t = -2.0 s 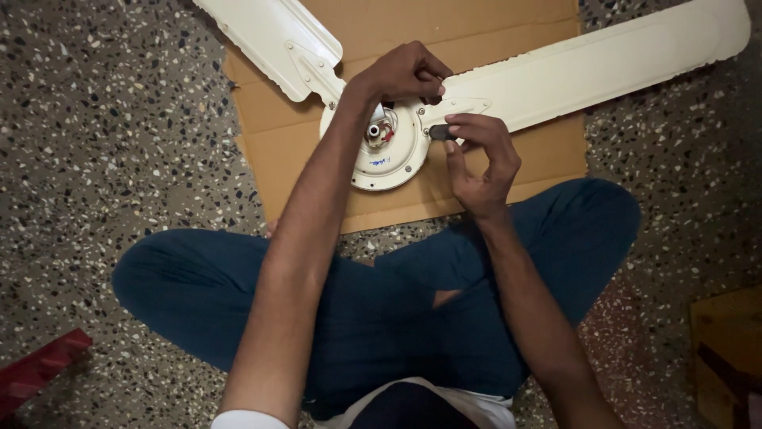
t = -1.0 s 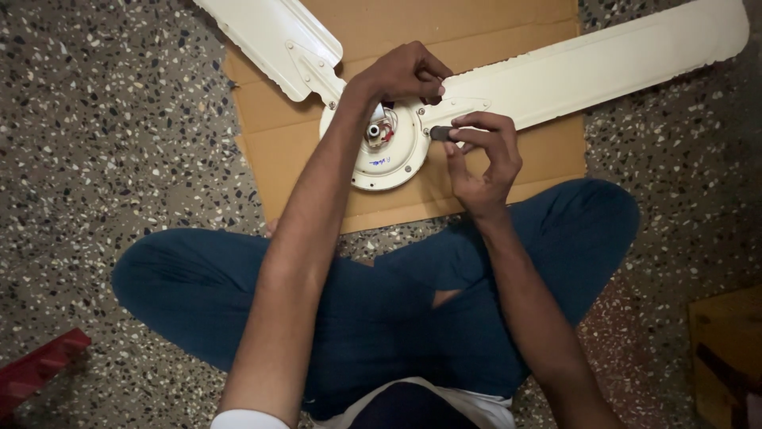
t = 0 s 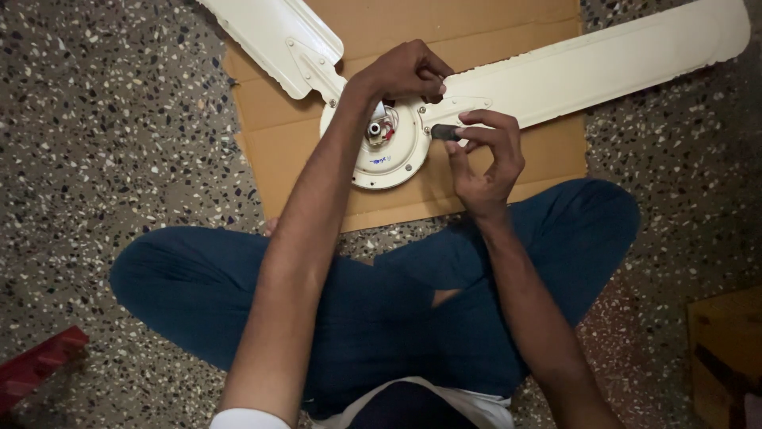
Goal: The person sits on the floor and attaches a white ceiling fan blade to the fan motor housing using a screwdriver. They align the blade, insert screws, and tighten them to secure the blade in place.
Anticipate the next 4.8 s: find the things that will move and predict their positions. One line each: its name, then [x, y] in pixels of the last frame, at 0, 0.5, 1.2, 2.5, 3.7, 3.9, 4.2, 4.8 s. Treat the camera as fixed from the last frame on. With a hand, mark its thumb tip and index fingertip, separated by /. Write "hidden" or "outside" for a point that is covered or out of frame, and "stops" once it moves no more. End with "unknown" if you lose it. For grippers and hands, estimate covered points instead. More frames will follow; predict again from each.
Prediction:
right hand: [449, 139]/[462, 130] [452, 137]/[459, 126] [441, 142]/[461, 121] [436, 142]/[452, 124] stops

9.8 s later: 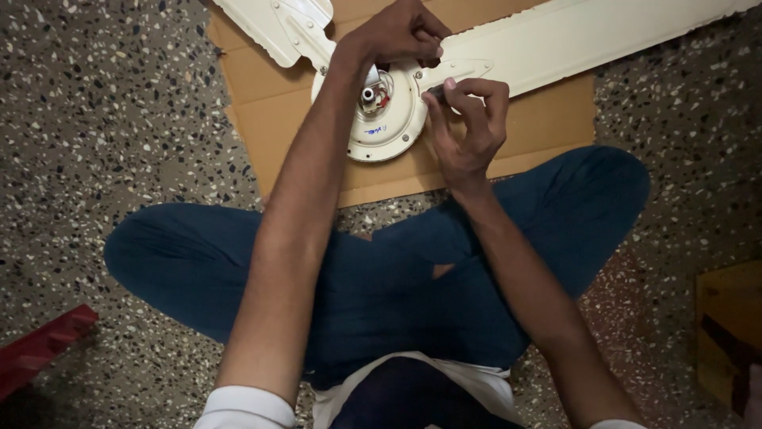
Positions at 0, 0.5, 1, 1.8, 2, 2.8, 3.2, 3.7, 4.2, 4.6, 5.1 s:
left hand: [432, 53]/[446, 53] [432, 52]/[449, 42] [436, 51]/[439, 52] [434, 54]/[450, 47] [438, 53]/[448, 46] [436, 50]/[448, 39] stops
right hand: [426, 98]/[446, 84] [431, 101]/[450, 80] [431, 95]/[459, 83] [430, 96]/[453, 83] [433, 92]/[458, 80] [426, 98]/[449, 73] [438, 92]/[460, 66] [435, 94]/[453, 70] [444, 92]/[460, 69] [443, 96]/[455, 67] [442, 100]/[452, 78]

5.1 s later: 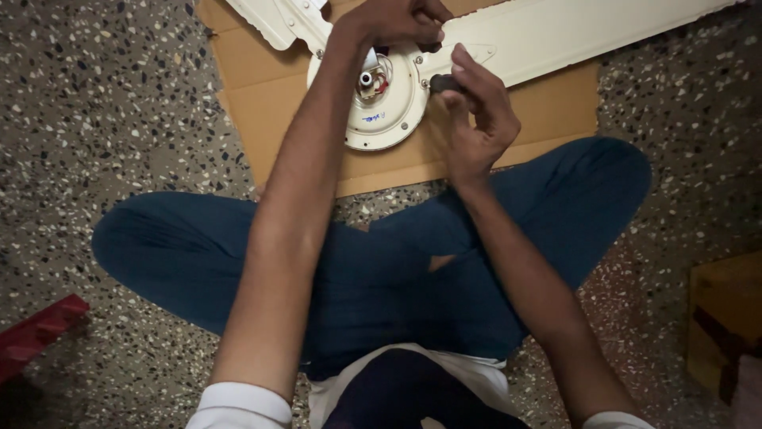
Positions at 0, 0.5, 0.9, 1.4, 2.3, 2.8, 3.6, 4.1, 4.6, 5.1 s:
left hand: [439, 37]/[447, 21] [437, 37]/[444, 18] [438, 36]/[446, 20] [439, 37]/[447, 20] [439, 37]/[447, 19] [439, 36]/[446, 20] [436, 42]/[448, 34] [432, 43]/[448, 39] [434, 43]/[444, 43] [436, 40]/[439, 43]

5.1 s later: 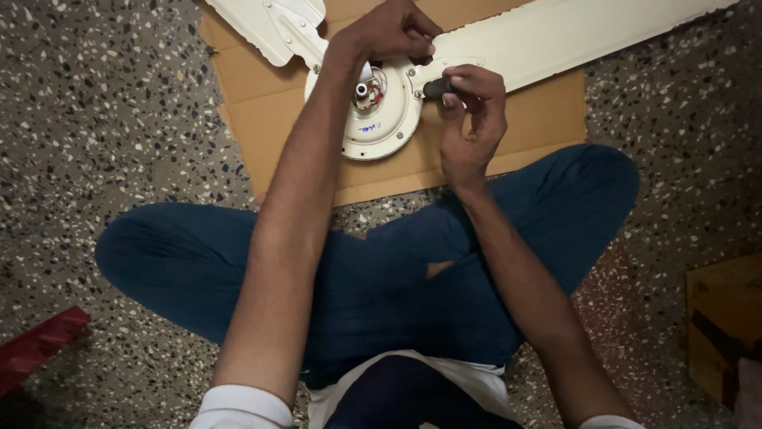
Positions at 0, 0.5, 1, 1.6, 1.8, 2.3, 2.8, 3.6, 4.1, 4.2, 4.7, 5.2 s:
left hand: [427, 51]/[431, 53] [423, 54]/[442, 44] [426, 52]/[442, 43] [424, 54]/[441, 43] [425, 53]/[440, 43] [426, 52]/[440, 42] [425, 53]/[441, 41] [425, 54]/[439, 46] [424, 54]/[440, 47] [424, 53]/[440, 44] [424, 53]/[432, 54] [426, 52]/[432, 52]
right hand: [446, 92]/[458, 80] [436, 96]/[455, 86] [441, 92]/[455, 81] [435, 96]/[455, 85] [436, 96]/[454, 85] [436, 95]/[451, 81] [430, 98]/[449, 85] [438, 94]/[447, 80] stops

